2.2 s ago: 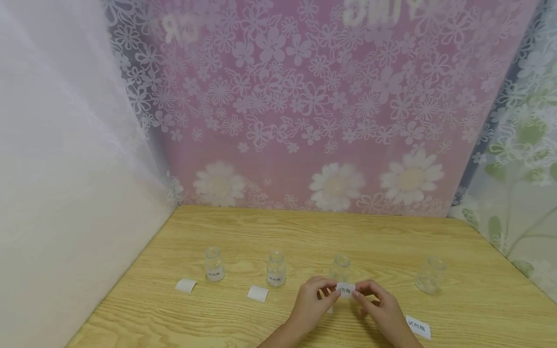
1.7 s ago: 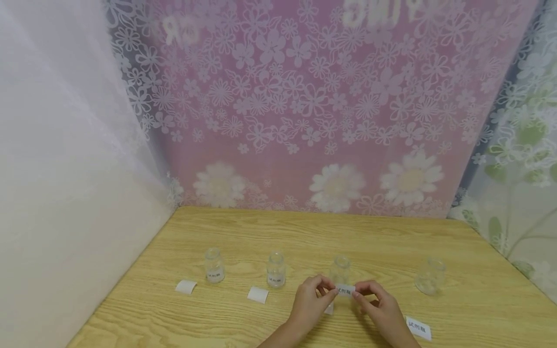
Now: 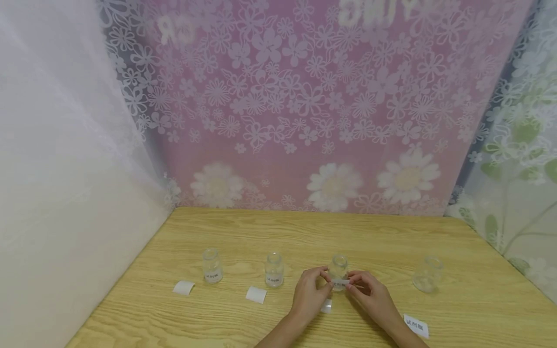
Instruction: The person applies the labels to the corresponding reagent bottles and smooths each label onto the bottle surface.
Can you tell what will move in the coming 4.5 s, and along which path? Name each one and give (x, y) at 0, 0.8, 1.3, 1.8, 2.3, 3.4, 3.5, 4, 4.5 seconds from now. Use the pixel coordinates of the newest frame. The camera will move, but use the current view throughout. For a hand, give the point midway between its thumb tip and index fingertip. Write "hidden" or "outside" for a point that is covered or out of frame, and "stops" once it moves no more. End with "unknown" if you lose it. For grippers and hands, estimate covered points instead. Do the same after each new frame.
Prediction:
left hand: (338, 283) (337, 280) (336, 277) (337, 268) stops
right hand: (353, 283) (352, 282) (353, 281) (349, 276) (344, 273) (344, 276) (344, 275) (348, 276) (350, 276)

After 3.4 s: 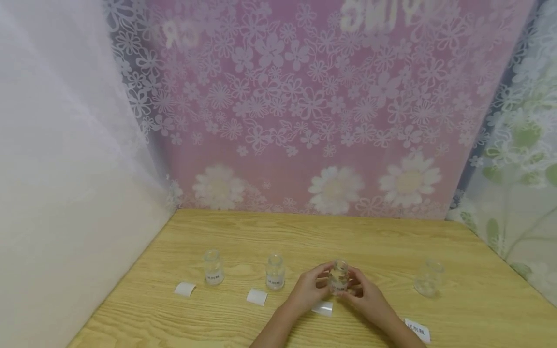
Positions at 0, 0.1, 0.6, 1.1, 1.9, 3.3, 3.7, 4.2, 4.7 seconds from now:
left hand: (340, 275) (340, 275) (339, 274) (339, 273) (340, 271) (408, 253) (426, 274) (428, 279) (421, 277)
right hand: (345, 279) (345, 278) (349, 279) (351, 279) (351, 278) (456, 263) (446, 273) (441, 274) (433, 276)

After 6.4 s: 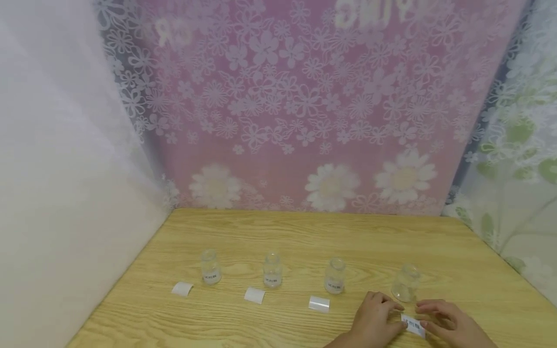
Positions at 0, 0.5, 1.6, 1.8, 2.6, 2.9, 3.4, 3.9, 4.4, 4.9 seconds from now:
white printed label: (413, 326) (413, 325) (415, 321) (416, 321) (416, 321) (415, 321) (416, 321) (417, 319) (418, 314) (419, 314)

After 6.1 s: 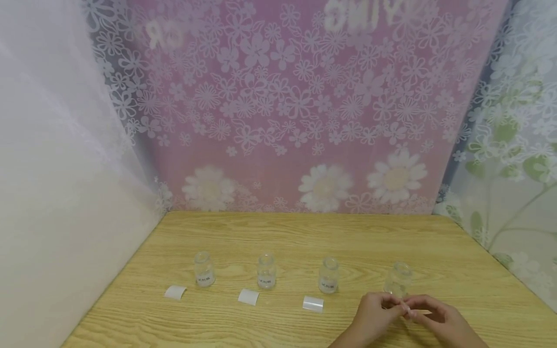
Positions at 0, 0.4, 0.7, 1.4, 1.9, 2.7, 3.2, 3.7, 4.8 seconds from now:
white label backing paper: hidden hidden (400, 299) (396, 300) (391, 297) (383, 313) (381, 314) (381, 314) (387, 313)
left hand: (413, 306) (412, 306) (406, 300) (392, 293) (385, 291) (375, 304) (372, 304) (372, 302) (410, 305)
right hand: (412, 306) (414, 304) (416, 301) (420, 300) (423, 297) stops

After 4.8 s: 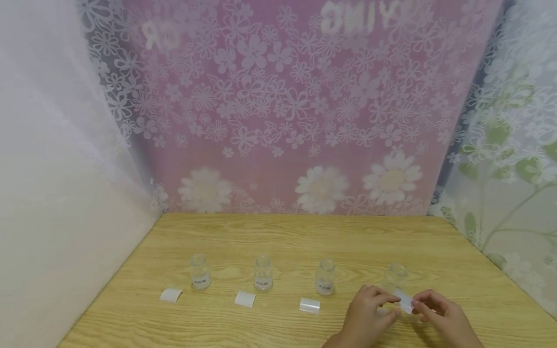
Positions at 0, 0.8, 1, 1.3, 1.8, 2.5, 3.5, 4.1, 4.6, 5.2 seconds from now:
white printed label: (404, 302) (400, 304) (402, 299) (404, 303) (402, 302) (400, 297) (397, 292) stops
left hand: (406, 305) (406, 305) (403, 300) (404, 300) (397, 297) (397, 295) (395, 291) (394, 288) (394, 286) (395, 276)
right hand: (416, 298) (410, 301) (412, 296) (411, 300) (412, 299) (414, 291) (410, 291) (409, 289) (412, 286) (403, 281)

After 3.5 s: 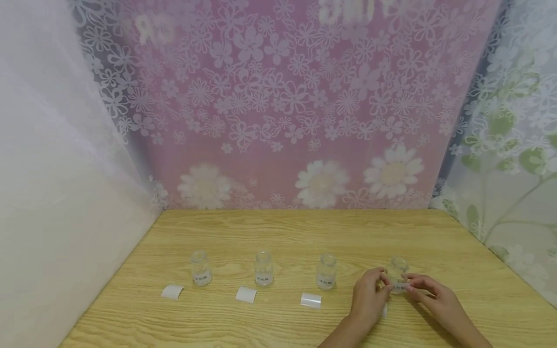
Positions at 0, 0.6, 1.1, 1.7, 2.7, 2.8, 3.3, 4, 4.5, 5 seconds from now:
left hand: (396, 286) (395, 283) (395, 281) (396, 271) (396, 272) (395, 272) (393, 275) (393, 275) (395, 273) (395, 270)
right hand: (411, 286) (410, 283) (413, 280) (404, 275) (409, 275) (408, 276) (403, 275) (410, 276) stops

